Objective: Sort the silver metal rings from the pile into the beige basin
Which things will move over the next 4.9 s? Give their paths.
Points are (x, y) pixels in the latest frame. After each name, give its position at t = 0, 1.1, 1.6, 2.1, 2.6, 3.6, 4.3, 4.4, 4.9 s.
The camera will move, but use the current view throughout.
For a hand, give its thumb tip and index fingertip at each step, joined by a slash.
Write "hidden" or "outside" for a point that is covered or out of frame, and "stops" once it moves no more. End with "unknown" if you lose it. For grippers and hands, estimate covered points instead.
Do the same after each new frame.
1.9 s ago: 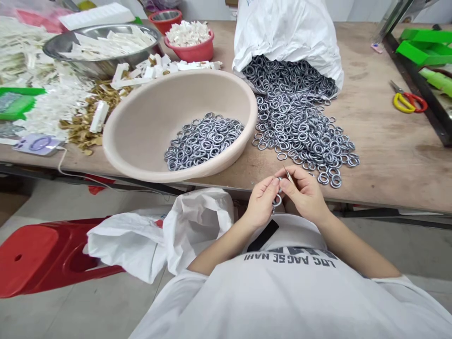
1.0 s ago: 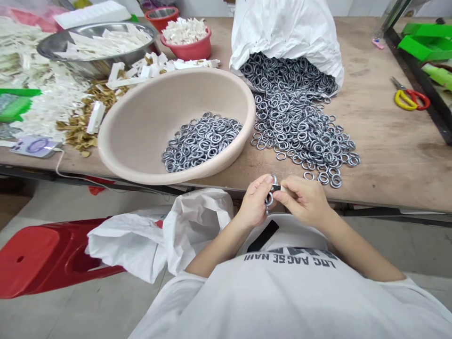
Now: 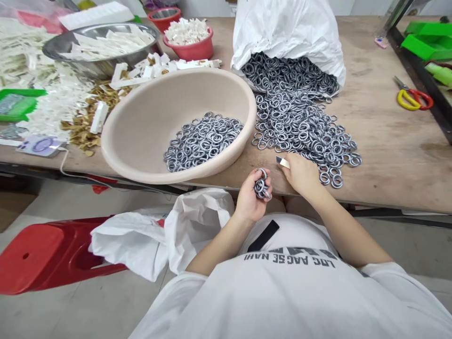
small knife with white handle: (283, 163) (282, 179) (288, 179) (291, 171) (283, 169) (280, 186) (282, 188) (281, 188) (293, 179)
handful of silver rings: (261, 186) (268, 190) (273, 194) (276, 196) (271, 193) (271, 192) (270, 193) (271, 193) (272, 197)
left hand: (263, 171)/(267, 173) (269, 170)/(269, 178) (278, 174)/(280, 184) (280, 177)/(279, 191) (274, 174)/(276, 188) (273, 175)/(272, 186) (271, 176)/(271, 192) (271, 177)/(271, 192) (273, 182)/(274, 197)
right hand: (282, 165)/(286, 161) (272, 181)/(274, 179) (273, 185)/(276, 176) (281, 173)/(283, 178) (282, 174)/(283, 169) (278, 187)/(281, 188) (281, 193)/(285, 192) (280, 193)/(284, 193) (281, 182)/(283, 175)

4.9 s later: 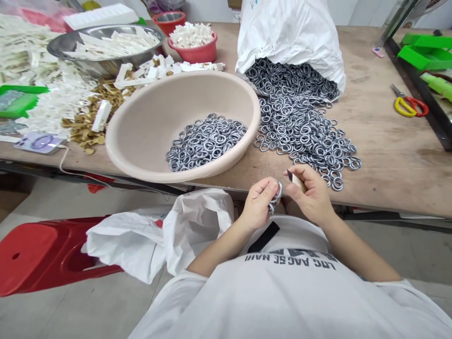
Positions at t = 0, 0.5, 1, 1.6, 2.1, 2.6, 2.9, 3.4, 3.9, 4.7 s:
small knife with white handle: (295, 180) (295, 176) (295, 158) (291, 159) (279, 135) (255, 120) (286, 169) (309, 161) (310, 168) (302, 171)
handful of silver rings: (275, 198) (282, 199) (269, 191) (264, 185) (253, 152) hidden hidden hidden hidden hidden
handful of silver rings: hidden hidden hidden hidden hidden (235, 120) (276, 138) (298, 163) (295, 171) (286, 162)
left hand: (276, 182)/(277, 197) (285, 187)/(283, 200) (270, 179)/(273, 183) (265, 171)/(268, 176) (237, 121)/(248, 140) (218, 115)/(220, 103) (275, 145)/(287, 133) (302, 170)/(300, 156) (297, 162)/(292, 169) (285, 153)/(285, 170)
right hand: (284, 183)/(285, 176) (286, 174)/(291, 183) (293, 161)/(296, 156) (290, 160)/(293, 158) (269, 131)/(266, 134) (240, 114)/(245, 125) (277, 135)/(278, 147) (297, 161)/(297, 169) (293, 170)/(296, 177) (293, 172)/(296, 170)

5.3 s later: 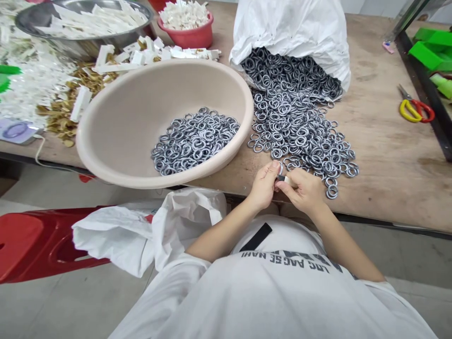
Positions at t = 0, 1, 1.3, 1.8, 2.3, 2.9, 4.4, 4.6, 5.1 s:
small knife with white handle: (284, 179) (287, 171) (294, 180) (297, 164) (302, 165) (298, 171) (282, 177) (297, 171) (297, 182)
handful of silver rings: (280, 170) (273, 169) (277, 177) (279, 192) (270, 182) (275, 176) (256, 176) (257, 186) (276, 186)
left hand: (278, 160)/(277, 176) (272, 166)/(274, 174) (276, 170)/(274, 186) (278, 181)/(275, 198) (274, 170)/(280, 169) (289, 173)/(284, 170) (260, 169)/(264, 166) (263, 173)/(269, 174) (275, 176)/(277, 191)
right hand: (277, 184)/(288, 189) (278, 172)/(280, 172) (289, 183)/(288, 187) (291, 167)/(293, 172) (290, 165)/(290, 170) (288, 172)/(288, 170) (282, 179)/(283, 176) (286, 171)/(287, 174) (283, 181)/(282, 177)

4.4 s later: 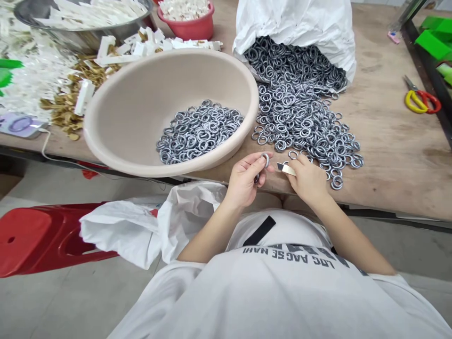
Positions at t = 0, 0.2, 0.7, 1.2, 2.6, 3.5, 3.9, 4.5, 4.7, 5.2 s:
small knife with white handle: (286, 169) (302, 162) (303, 170) (288, 181) (301, 169) (284, 181) (281, 148) (295, 159) (297, 159) (295, 167)
handful of silver rings: (262, 166) (263, 176) (283, 175) (281, 178) (277, 173) (276, 180) (261, 183) (281, 174) (280, 172) (283, 179)
left hand: (266, 158)/(270, 156) (270, 162)/(274, 164) (281, 165)/(282, 180) (281, 165)/(279, 182) (283, 167)/(279, 170) (278, 167)/(276, 180) (267, 169)/(261, 182) (281, 166)/(281, 170) (278, 162)/(278, 172) (282, 166)/(285, 177)
right hand: (286, 171)/(288, 168) (292, 162)/(292, 164) (289, 170)/(288, 166) (283, 188)/(292, 195) (291, 168)/(284, 175) (279, 187)/(290, 195) (278, 154)/(283, 146) (282, 162)/(289, 168) (281, 162)/(283, 163) (281, 172)/(279, 164)

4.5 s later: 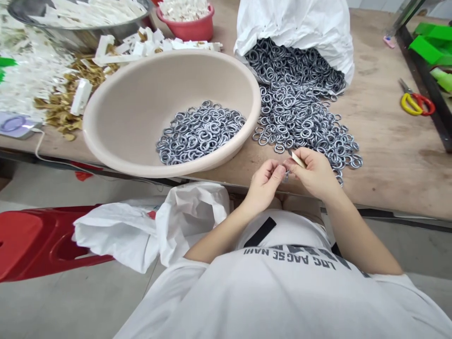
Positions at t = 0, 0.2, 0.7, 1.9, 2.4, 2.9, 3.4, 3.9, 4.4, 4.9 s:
small knife with white handle: (297, 159) (300, 159) (298, 167) (293, 181) (311, 167) (298, 182) (302, 177) (309, 167) (295, 182) (293, 183)
handful of silver rings: (284, 174) (283, 172) (286, 179) (285, 181) (285, 183) (282, 176) (287, 173) (291, 182) (288, 175) (286, 176)
left hand: (284, 166)/(283, 170) (281, 162)/(281, 172) (285, 166)/(287, 177) (288, 165)/(284, 178) (291, 171)/(288, 184) (283, 162)/(283, 173) (286, 167)/(290, 173) (293, 172)/(289, 186) (288, 168)/(284, 182) (286, 167)/(284, 180)
right hand: (284, 162)/(291, 168) (284, 162)/(286, 163) (285, 171)/(282, 164) (288, 187)/(290, 189) (300, 170)/(302, 168) (283, 184)/(291, 178) (288, 178)/(289, 179) (297, 170)/(302, 167) (291, 188)/(294, 189) (289, 189)/(296, 195)

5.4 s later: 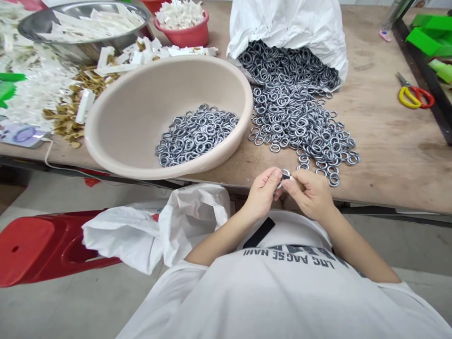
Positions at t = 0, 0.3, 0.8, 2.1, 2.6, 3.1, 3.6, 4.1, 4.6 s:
small knife with white handle: (289, 177) (287, 184) (289, 179) (294, 156) (310, 160) (297, 176) (295, 169) (300, 165) (296, 172)
handful of silver rings: (282, 179) (282, 177) (281, 177) (264, 179) (283, 178) (281, 178) (281, 178) (285, 175) (284, 179)
left hand: (281, 169)/(281, 184) (280, 168)/(280, 182) (281, 170)/(280, 183) (267, 163)/(268, 169) (290, 166)/(289, 168) (283, 165)/(284, 176) (283, 167)/(283, 178) (288, 169)/(285, 183) (288, 164)/(286, 180)
right hand: (285, 183)/(294, 193) (281, 189)/(297, 199) (287, 182)/(296, 192) (292, 160)/(297, 159) (298, 159)/(296, 169) (286, 175)/(286, 174) (282, 175)/(285, 168) (287, 167)/(291, 173) (294, 173)/(292, 182)

